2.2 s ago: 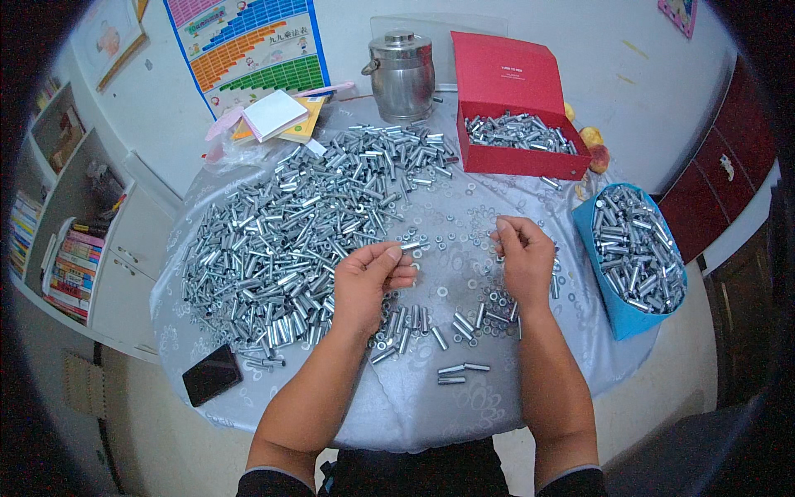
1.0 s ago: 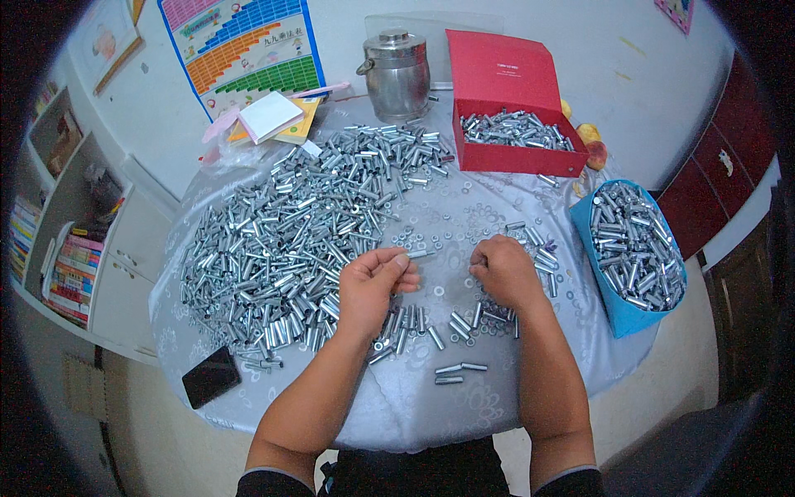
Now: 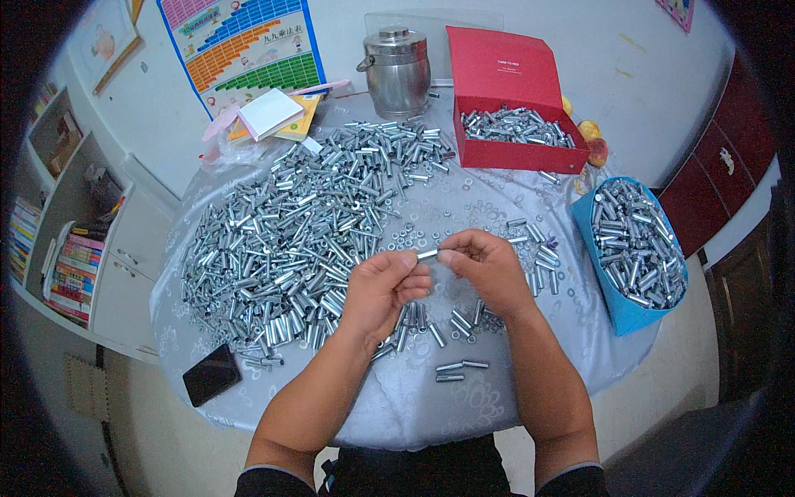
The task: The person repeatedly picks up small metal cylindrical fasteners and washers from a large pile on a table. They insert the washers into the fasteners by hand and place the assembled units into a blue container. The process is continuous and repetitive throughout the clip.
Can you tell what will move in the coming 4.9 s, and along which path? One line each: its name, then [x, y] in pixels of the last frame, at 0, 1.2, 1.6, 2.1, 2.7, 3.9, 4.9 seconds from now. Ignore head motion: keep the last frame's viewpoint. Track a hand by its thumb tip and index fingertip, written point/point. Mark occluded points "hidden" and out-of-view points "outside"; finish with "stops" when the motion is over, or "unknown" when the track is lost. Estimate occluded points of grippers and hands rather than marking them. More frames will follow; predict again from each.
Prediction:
silver expansion bolt with sleeve: [427, 253] [432, 256] [424, 253] [381, 229] [379, 228] [434, 262] [432, 259]
left hand: [407, 255]/[415, 258] [409, 257]/[418, 260] [401, 255]/[411, 260] [362, 239]/[372, 239] [361, 237]/[369, 239] [416, 264]/[423, 260] [414, 263]/[419, 257]
right hand: [445, 256]/[443, 249] [454, 250]/[451, 249] [455, 249]/[454, 247] [472, 224]/[474, 225] [424, 239]/[427, 230] [460, 242]/[452, 262] [454, 249]/[450, 259]

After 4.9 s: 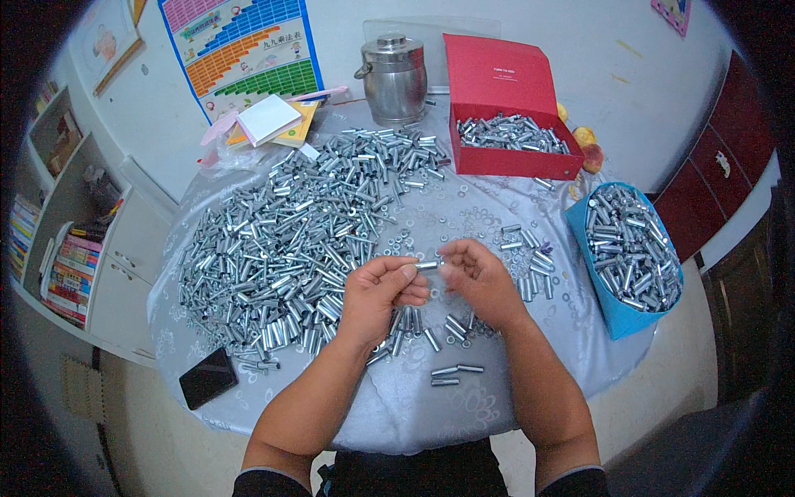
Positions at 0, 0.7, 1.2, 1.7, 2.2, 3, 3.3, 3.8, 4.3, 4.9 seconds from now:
silver expansion bolt with sleeve: [427, 265] [473, 288] [572, 316] [617, 320] [665, 279] hidden hidden hidden hidden hidden
small silver hex nut: [441, 265] [488, 288] hidden hidden hidden hidden hidden hidden hidden hidden
left hand: [409, 268]/[415, 263] [461, 298]/[467, 282] [568, 308]/[571, 304] [611, 311]/[612, 307] [661, 285]/[663, 275] [571, 249]/[570, 247] [501, 249]/[500, 245] [385, 235]/[389, 231] [357, 260]/[357, 254] [362, 255]/[353, 254]
right hand: [449, 255]/[445, 265] [489, 291]/[489, 283] [584, 317]/[581, 318] [625, 326]/[621, 322] [676, 289]/[674, 278] [674, 269]/[675, 263] [603, 255]/[604, 250] [476, 231]/[477, 226] [466, 246]/[471, 244] [424, 277]/[426, 271]

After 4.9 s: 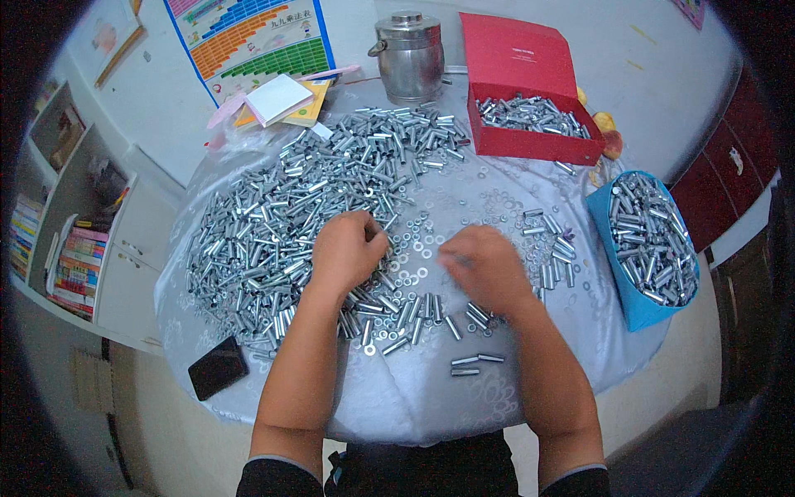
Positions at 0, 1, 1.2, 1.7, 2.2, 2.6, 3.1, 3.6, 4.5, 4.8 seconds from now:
silver metal sleeve: [457, 258] [453, 235] [451, 233] [451, 239] [449, 233] [459, 237] [432, 225] [427, 223] [444, 235] [448, 235]
silver threaded bolt: hidden [409, 214] [410, 211] [424, 225] [432, 226] [473, 240] [447, 227] [443, 222] [458, 234] [458, 232]
left hand: [381, 237]/[371, 236] [408, 222]/[414, 218] [413, 223]/[412, 201] [410, 214]/[416, 210] [425, 225]/[435, 221] [439, 236]/[449, 234] [414, 226]/[424, 221] [411, 225]/[420, 218] [423, 237]/[437, 234] [426, 238]/[441, 236]
right hand: [447, 262]/[449, 254] [452, 249]/[456, 234] [452, 251]/[453, 237] [452, 250]/[456, 238] [454, 248]/[457, 236] [458, 245]/[460, 229] [462, 255]/[462, 245] [460, 280]/[464, 269] [471, 232]/[468, 231] [468, 233]/[466, 230]

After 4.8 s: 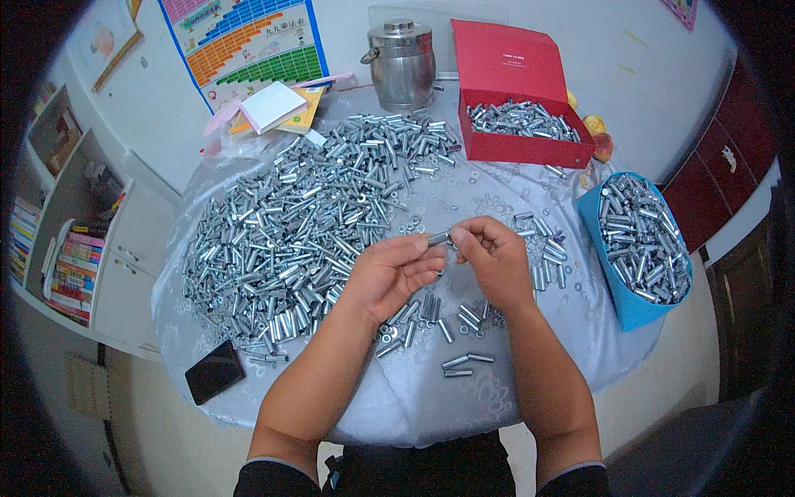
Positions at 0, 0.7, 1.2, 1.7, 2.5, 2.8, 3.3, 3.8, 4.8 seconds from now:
silver metal sleeve: [437, 239] [416, 222] [417, 226] [432, 235] [422, 227] [423, 227] [425, 230] [430, 234] [436, 237]
silver threaded bolt: [447, 236] [430, 216] [431, 220] [445, 233] [436, 224] [438, 223] [441, 228] [445, 231] hidden
left hand: [416, 242]/[431, 240] [396, 225]/[408, 223] [396, 228]/[409, 227] [411, 238]/[423, 235] [403, 231]/[416, 231] [402, 231]/[414, 229] [406, 234]/[418, 232] [410, 236]/[422, 233] [421, 239]/[429, 234]
right hand: [457, 236]/[455, 234] [422, 284]/[426, 277] [424, 286]/[427, 278] [458, 231]/[455, 232] [448, 271]/[445, 260] [442, 290]/[437, 281] [463, 231]/[463, 230] [456, 240]/[458, 225] [459, 227]/[455, 248]

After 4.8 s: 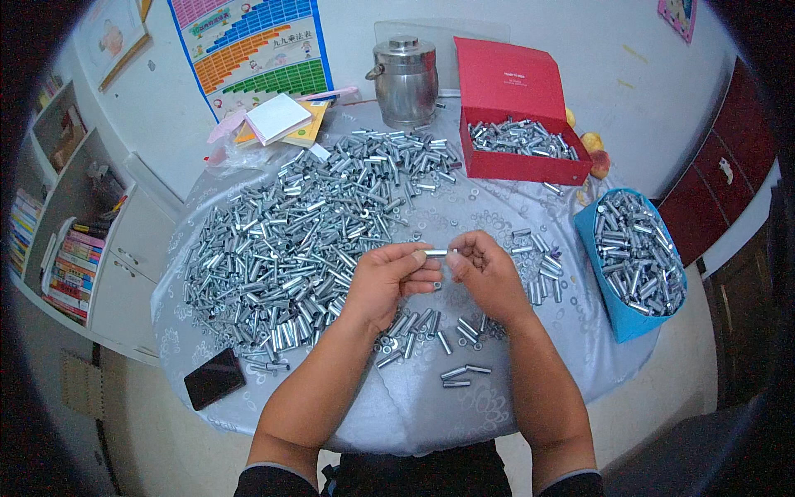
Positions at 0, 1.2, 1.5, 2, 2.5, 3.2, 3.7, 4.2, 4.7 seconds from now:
silver metal sleeve: [436, 252] [435, 255] [438, 257] [440, 257] [449, 266] [510, 272] [586, 300] [651, 288] hidden
left hand: [421, 254]/[430, 250] [421, 255]/[429, 251] [421, 255]/[429, 251] [422, 257]/[429, 252] [437, 270]/[444, 261] [499, 281]/[504, 267] [576, 302]/[581, 292] [629, 282]/[628, 279] [605, 265]/[604, 265]
right hand: [459, 243]/[454, 263] [459, 244]/[454, 266] [457, 249]/[456, 270] [454, 253]/[456, 273] [463, 258]/[463, 277] [533, 270]/[522, 292] [598, 311]/[594, 306] [656, 305]/[657, 293] [665, 288]/[672, 279]

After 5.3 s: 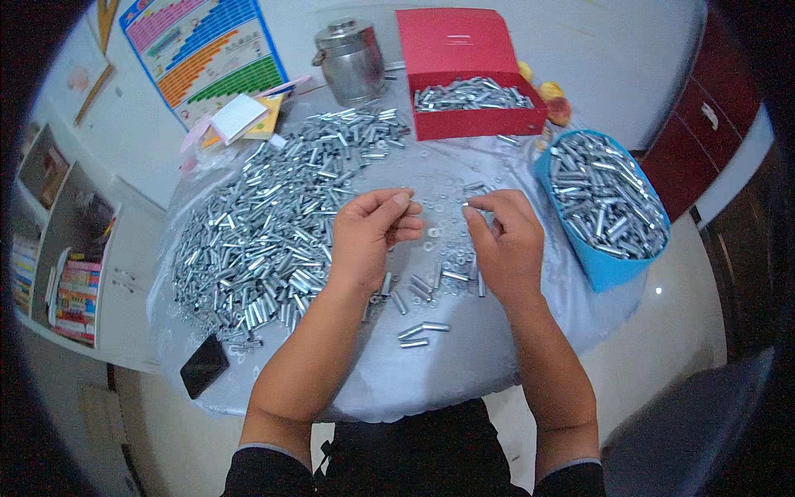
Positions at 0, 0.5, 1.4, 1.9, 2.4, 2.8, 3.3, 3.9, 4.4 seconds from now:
silver metal sleeve: hidden hidden hidden [327, 214] [337, 210] [348, 213] [362, 215] [374, 219] [348, 203]
silver threaded bolt: hidden hidden hidden hidden [394, 227] [382, 218] [384, 212] [380, 221] [346, 191]
left hand: [402, 196]/[409, 195] [324, 224]/[329, 220] [322, 247]/[323, 234] [321, 219]/[329, 204] [328, 212]/[341, 196] [339, 212]/[348, 205] [348, 213]/[358, 211] [360, 216]/[371, 214] [345, 215]/[345, 199]
right hand: [474, 214]/[479, 206] [393, 221]/[398, 217] [358, 254]/[354, 247] [351, 250]/[358, 235] [394, 233]/[401, 222] [401, 214]/[403, 208] [404, 210]/[406, 204] [384, 228]/[385, 216] [400, 233]/[404, 228]

